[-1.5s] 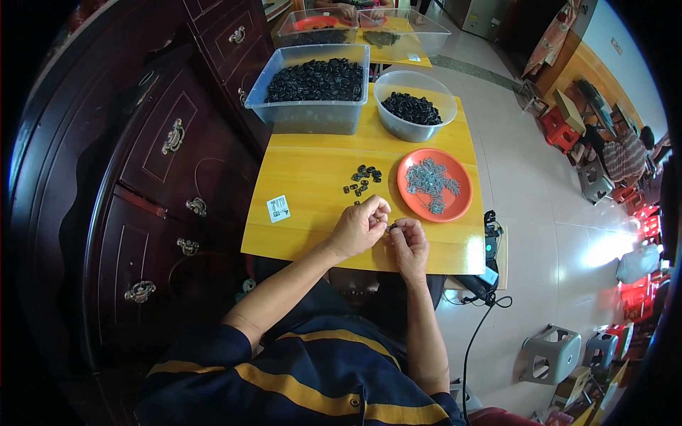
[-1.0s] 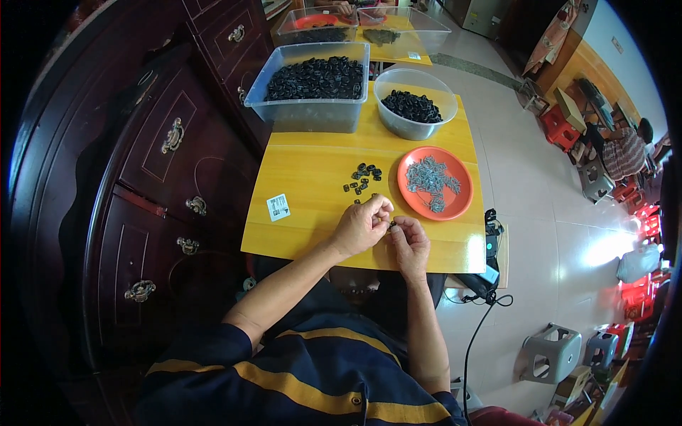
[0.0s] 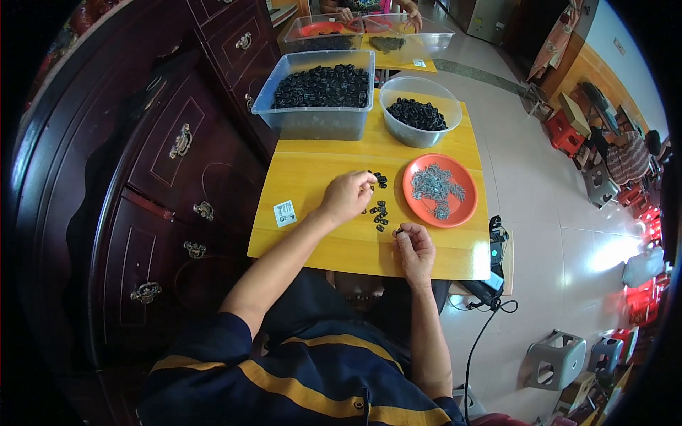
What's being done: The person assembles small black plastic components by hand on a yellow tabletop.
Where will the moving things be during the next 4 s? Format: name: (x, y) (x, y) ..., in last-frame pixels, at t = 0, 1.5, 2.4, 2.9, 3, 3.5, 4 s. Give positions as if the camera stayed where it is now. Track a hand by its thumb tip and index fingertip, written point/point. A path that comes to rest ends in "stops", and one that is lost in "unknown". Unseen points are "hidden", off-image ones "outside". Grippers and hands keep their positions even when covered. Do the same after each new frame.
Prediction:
left hand: (370, 188)/(373, 183) (375, 233)/(377, 223) (372, 230)/(375, 224) (377, 229)/(377, 225) (376, 230)/(377, 227) (378, 236)/(383, 223) (382, 237)/(389, 224)

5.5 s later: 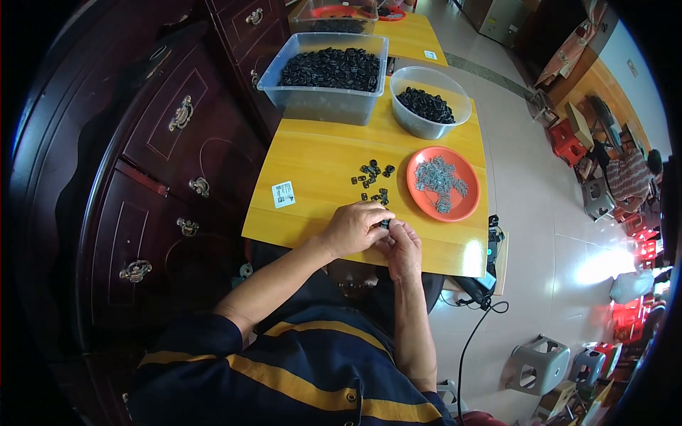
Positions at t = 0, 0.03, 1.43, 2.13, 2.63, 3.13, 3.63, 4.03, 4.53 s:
small black plastic clip half: hidden hidden hidden hidden hidden hidden (363, 179) (379, 195) (400, 218)
left hand: (385, 231)/(390, 215) (384, 231)/(390, 215) (385, 223)/(389, 211) (381, 220)/(387, 208) (342, 205)/(346, 202) (354, 155)/(357, 149) (365, 185)/(365, 178) (374, 182)/(370, 181) (396, 213)/(394, 213)
right hand: (395, 221)/(387, 223) (395, 221)/(387, 223) (396, 216)/(388, 219) (394, 214)/(387, 216) (390, 221)/(386, 224) (389, 222)/(387, 223) (389, 222)/(388, 225) (389, 222)/(387, 223) (395, 222)/(401, 216)

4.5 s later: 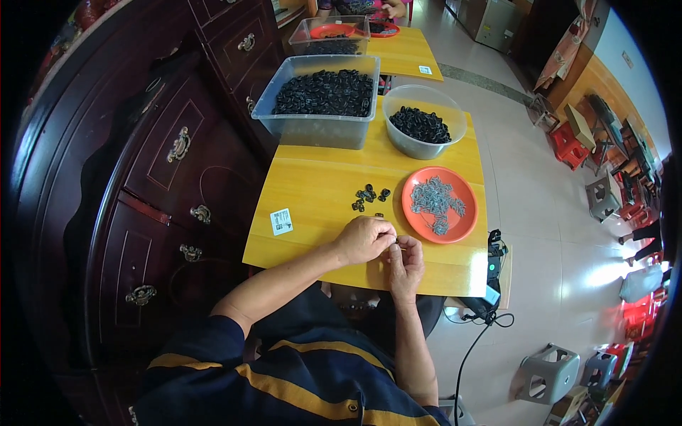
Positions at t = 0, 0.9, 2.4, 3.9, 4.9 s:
small black plastic clip half: (396, 242) (384, 246) stops
left hand: (392, 238)/(391, 237) (403, 138)/(402, 136) (411, 131)/(409, 127) (412, 155)/(412, 153) (423, 213)/(422, 211)
right hand: (392, 246)/(398, 240) (383, 250)/(385, 246) (381, 253)/(386, 252) (387, 253)/(390, 250) (388, 249)/(390, 246)

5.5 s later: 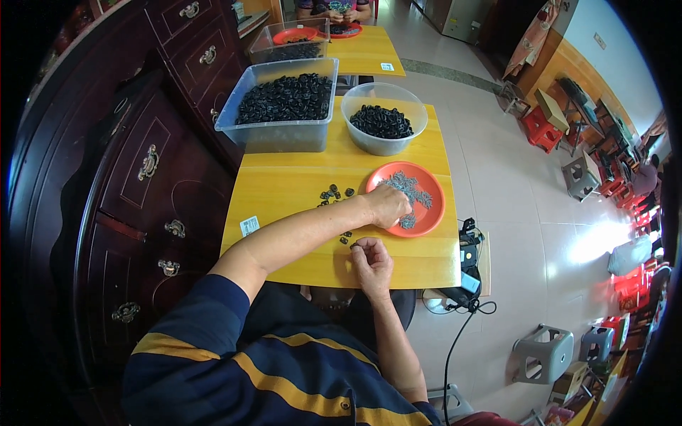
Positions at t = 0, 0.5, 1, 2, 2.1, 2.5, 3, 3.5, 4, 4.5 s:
left hand: (397, 216)/(398, 216) (402, 223)/(402, 221) (395, 218)/(394, 216) (384, 203)/(388, 204) (384, 203)/(387, 204) (383, 198)/(391, 197) (363, 233)/(375, 229) (361, 237)/(373, 234) (359, 230)/(356, 231) (351, 216)/(345, 226)
right hand: (356, 247)/(358, 245) (357, 248)/(359, 245) (349, 245)/(352, 243) (349, 245)/(352, 242) (348, 244)/(351, 242) (355, 241)/(355, 237) (378, 229)/(367, 232) (367, 234)/(357, 239) (366, 228)/(358, 236) (379, 210)/(383, 212)

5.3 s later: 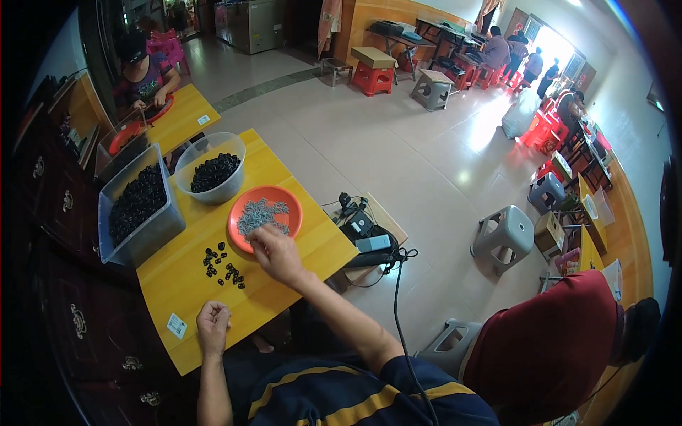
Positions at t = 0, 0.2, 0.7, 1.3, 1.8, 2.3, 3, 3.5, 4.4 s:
small black plastic clip half: hidden (237, 290) (237, 302) (248, 297) (248, 299) (246, 300) (247, 300) (250, 290) (256, 283)
small metal spring: hidden hidden (231, 309) (242, 301) (241, 301) (241, 302) (244, 302) hidden hidden
left hand: (226, 308)/(226, 310) (228, 311)/(227, 313) (229, 309)/(230, 311) (240, 305)/(241, 306) (241, 302)/(241, 305) (239, 304)/(239, 306) (241, 305)/(240, 306) (221, 291)/(218, 281) (225, 247)/(224, 246)
right hand: (255, 241)/(254, 237) (242, 292)/(238, 286) (243, 304)/(239, 297) (252, 297)/(248, 292) (251, 301)/(247, 295) (250, 301)/(247, 296) (250, 300)/(248, 296) (253, 291)/(251, 284) (259, 284)/(256, 279)

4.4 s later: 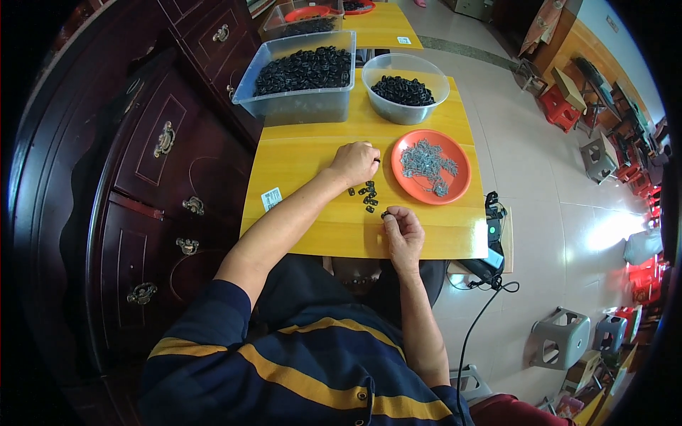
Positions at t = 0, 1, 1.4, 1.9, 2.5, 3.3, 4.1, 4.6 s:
small black plastic clip half: (377, 161) (381, 211) (375, 212) (368, 209) (367, 212) (372, 217) stops
left hand: (375, 162)/(374, 160) (378, 212)/(385, 203) (375, 217)/(380, 208) (367, 212)/(368, 207) (368, 216)/(369, 207) (373, 223)/(376, 210) (378, 225)/(384, 207) (374, 225)/(376, 210)

